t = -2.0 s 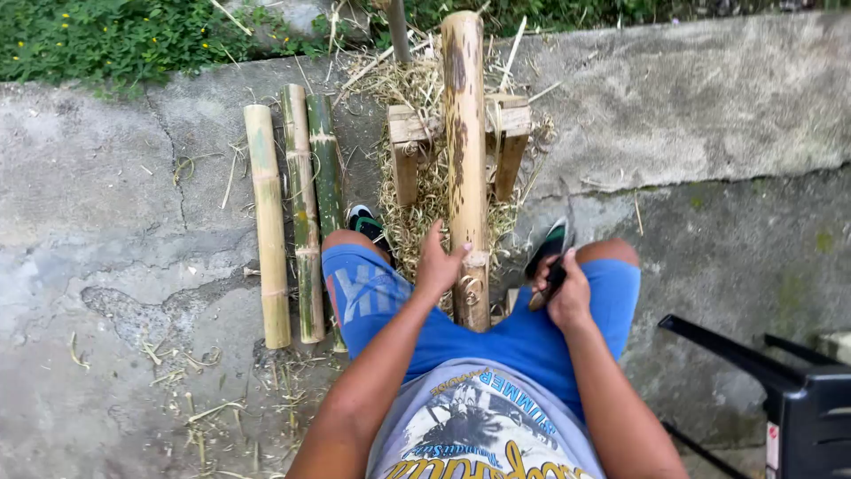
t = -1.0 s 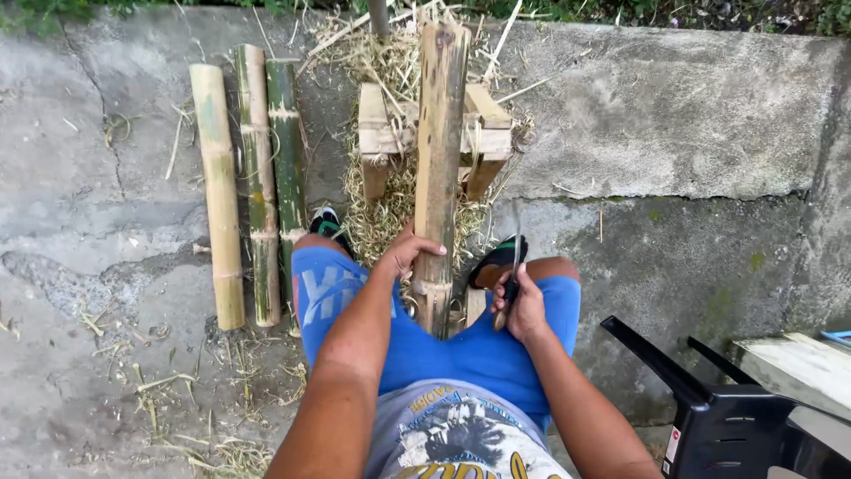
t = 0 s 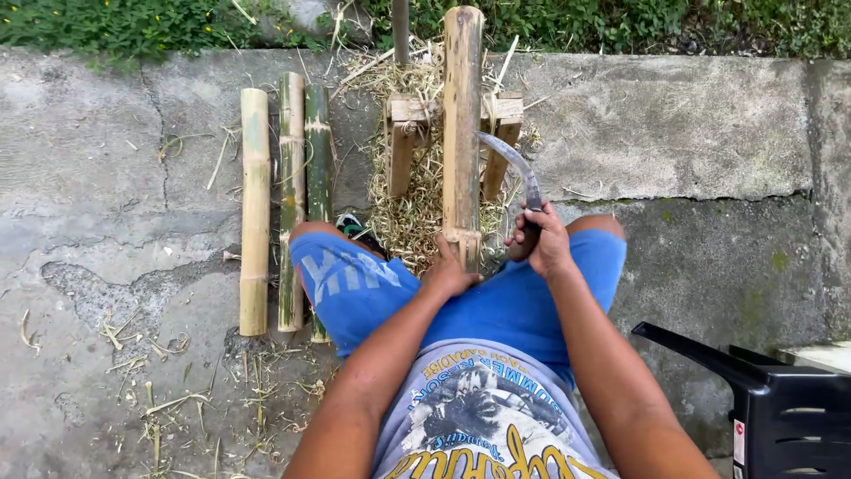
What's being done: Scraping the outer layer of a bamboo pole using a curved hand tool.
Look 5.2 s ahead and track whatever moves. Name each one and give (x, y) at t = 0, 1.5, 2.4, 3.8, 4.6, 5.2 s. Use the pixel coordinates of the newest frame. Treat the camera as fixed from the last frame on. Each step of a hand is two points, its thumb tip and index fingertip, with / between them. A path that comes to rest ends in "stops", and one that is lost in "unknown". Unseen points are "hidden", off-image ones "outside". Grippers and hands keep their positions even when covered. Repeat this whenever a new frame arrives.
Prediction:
curved sickle with black handle: (527, 173) (474, 116) (461, 14) (458, 26) stops
left hand: (481, 278)/(432, 231) (436, 108)/(434, 113) (431, 3)/(429, 6) (430, 16)/(425, 22) (425, 9)/(425, 13) (430, 20)/(426, 22)
right hand: (528, 211)/(527, 205) (490, 128)/(492, 141) (475, 28)/(474, 47) (468, 33)/(476, 52) stops

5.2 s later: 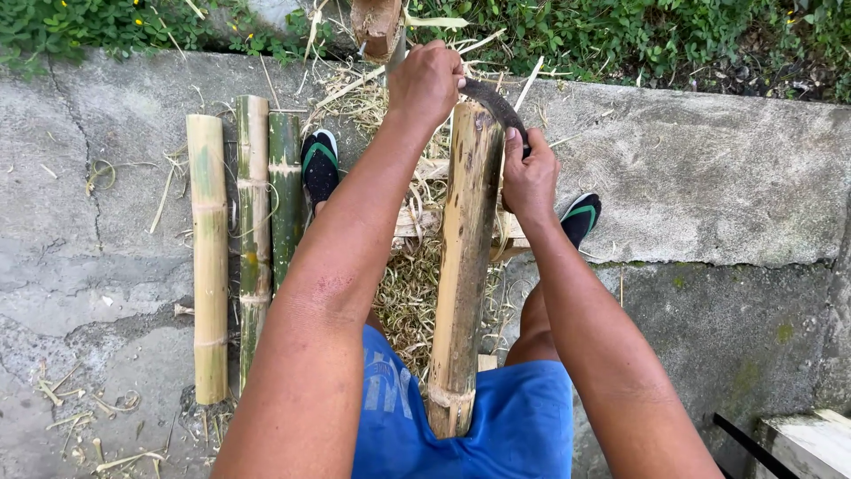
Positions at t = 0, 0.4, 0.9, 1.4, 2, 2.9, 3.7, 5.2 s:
curved sickle with black handle: (500, 108) (488, 165) (492, 105) (483, 171) (487, 128) (471, 294) (490, 141) (471, 272)
left hand: (461, 82)/(454, 86) (434, 125)/(430, 137) (454, 78)/(444, 87) (436, 154)/(431, 163) (443, 112)/(436, 121) (424, 287)/(421, 286) (441, 125)/(437, 132) (421, 265)/(420, 267)
right hand: (512, 129)/(517, 156) (500, 184)/(499, 192) (508, 124)/(516, 146) (499, 188)/(504, 206) (510, 145)/(519, 161) (490, 303)/(502, 308) (513, 155)/(518, 171) (490, 281)/(502, 286)

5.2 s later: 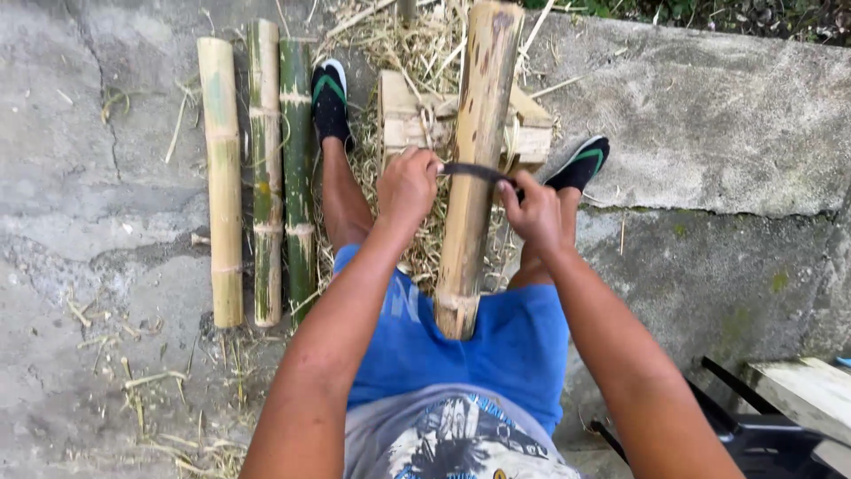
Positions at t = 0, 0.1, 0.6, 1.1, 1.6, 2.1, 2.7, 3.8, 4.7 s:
curved sickle with black handle: (484, 173) (486, 128) (507, 35) (487, 168) (477, 277) (498, 181) (518, 46) (479, 292) (509, 57)
left hand: (435, 163)/(434, 166) (436, 117)/(433, 125) (457, 19)/(449, 30) (440, 159)/(435, 165) (432, 270)/(429, 271) (445, 168)/(445, 171) (463, 28)/(457, 42) (437, 286)/(433, 288) (458, 45)/(451, 51)
right hand: (502, 183)/(513, 190) (505, 137)/(517, 145) (530, 50)/(539, 71) (503, 181)/(515, 188) (493, 285)/(506, 290) (515, 191)/(516, 198) (535, 61)/(538, 81) (495, 298)/(502, 301) (526, 71)/(530, 90)

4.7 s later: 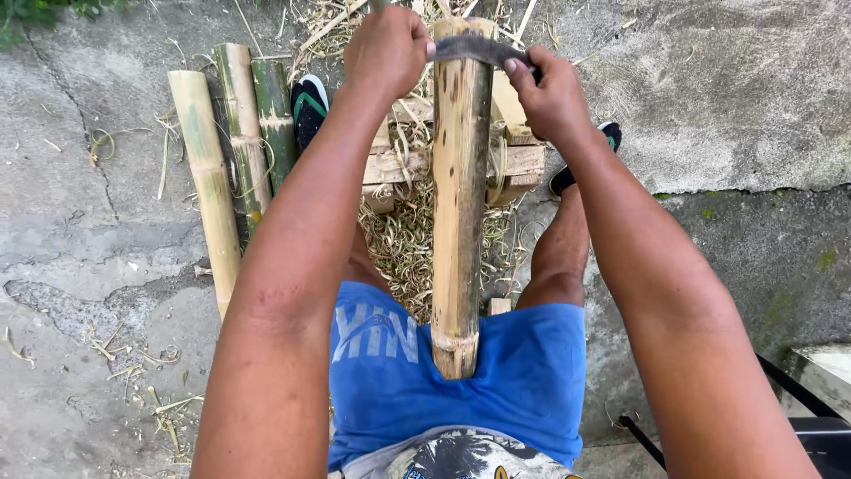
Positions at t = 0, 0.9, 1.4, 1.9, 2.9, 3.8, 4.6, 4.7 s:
curved sickle with black handle: (487, 51) (482, 137) (469, 268) (466, 318) (481, 56) (471, 248) (459, 279) (459, 252)
left hand: (429, 45)/(422, 52) (431, 127)/(423, 139) (423, 267)/(416, 270) (419, 320)/(416, 320) unknown
right hand: (506, 65)/(514, 83) (499, 150)/(516, 159) (489, 274)/(499, 276) (486, 324)/(497, 324) (506, 75)/(514, 89) (489, 256)/(504, 262) (484, 290)/(498, 291) (483, 265)/(499, 267)

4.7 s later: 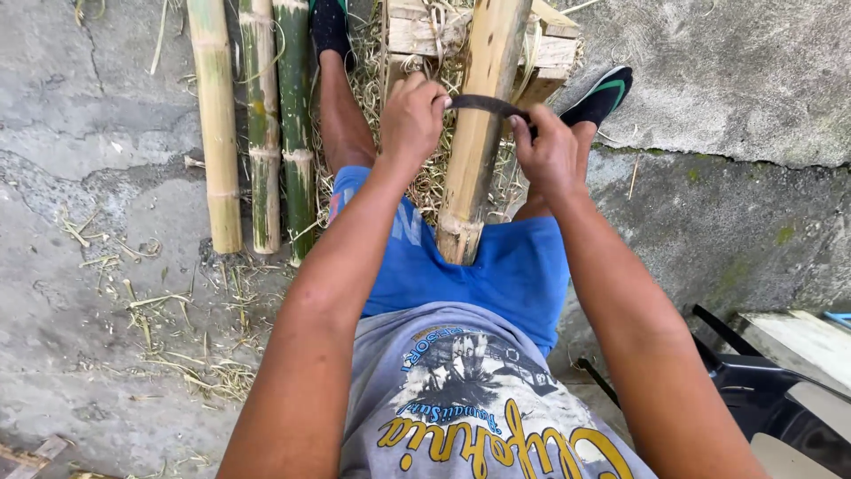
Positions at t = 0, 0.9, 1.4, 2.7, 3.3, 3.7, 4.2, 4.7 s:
curved sickle with black handle: (493, 105) (478, 199) (516, 6) outside outside outside outside outside
left hand: (442, 102)/(441, 104) (433, 195)/(431, 197) outside/(453, 7) outside outside outside outside outside
right hand: (514, 122)/(527, 129) (495, 208)/(506, 210) (535, 16)/(544, 32) outside/(547, 19) outside outside outside outside

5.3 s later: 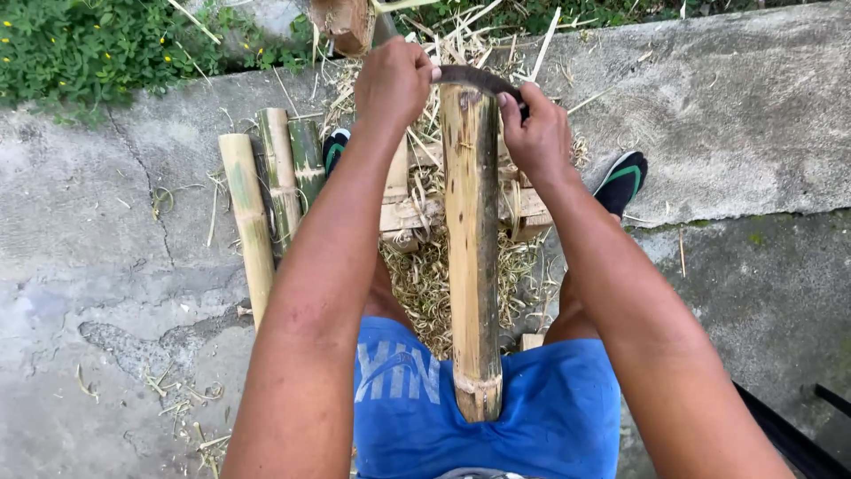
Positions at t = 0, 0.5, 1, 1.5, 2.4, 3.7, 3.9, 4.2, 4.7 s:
curved sickle with black handle: (485, 81) (494, 117) (494, 91) (492, 75) (496, 119) (488, 94) (491, 186) (497, 114) (497, 46)
left hand: (430, 65)/(426, 76) (445, 111)/(435, 119) (445, 77)/(434, 86) (444, 70)/(435, 81) (448, 118)/(442, 130) (433, 91)/(431, 109) (433, 178)/(432, 192) (439, 113)/(434, 124) (449, 15)/(437, 27)
right hand: (506, 91)/(518, 107) (513, 133)/(521, 146) (516, 106)/(525, 127) (512, 92)/(530, 110) (514, 138)/(532, 153) (505, 107)/(523, 125) (506, 183)/(526, 189) (513, 126)/(526, 136) (511, 63)/(523, 87)

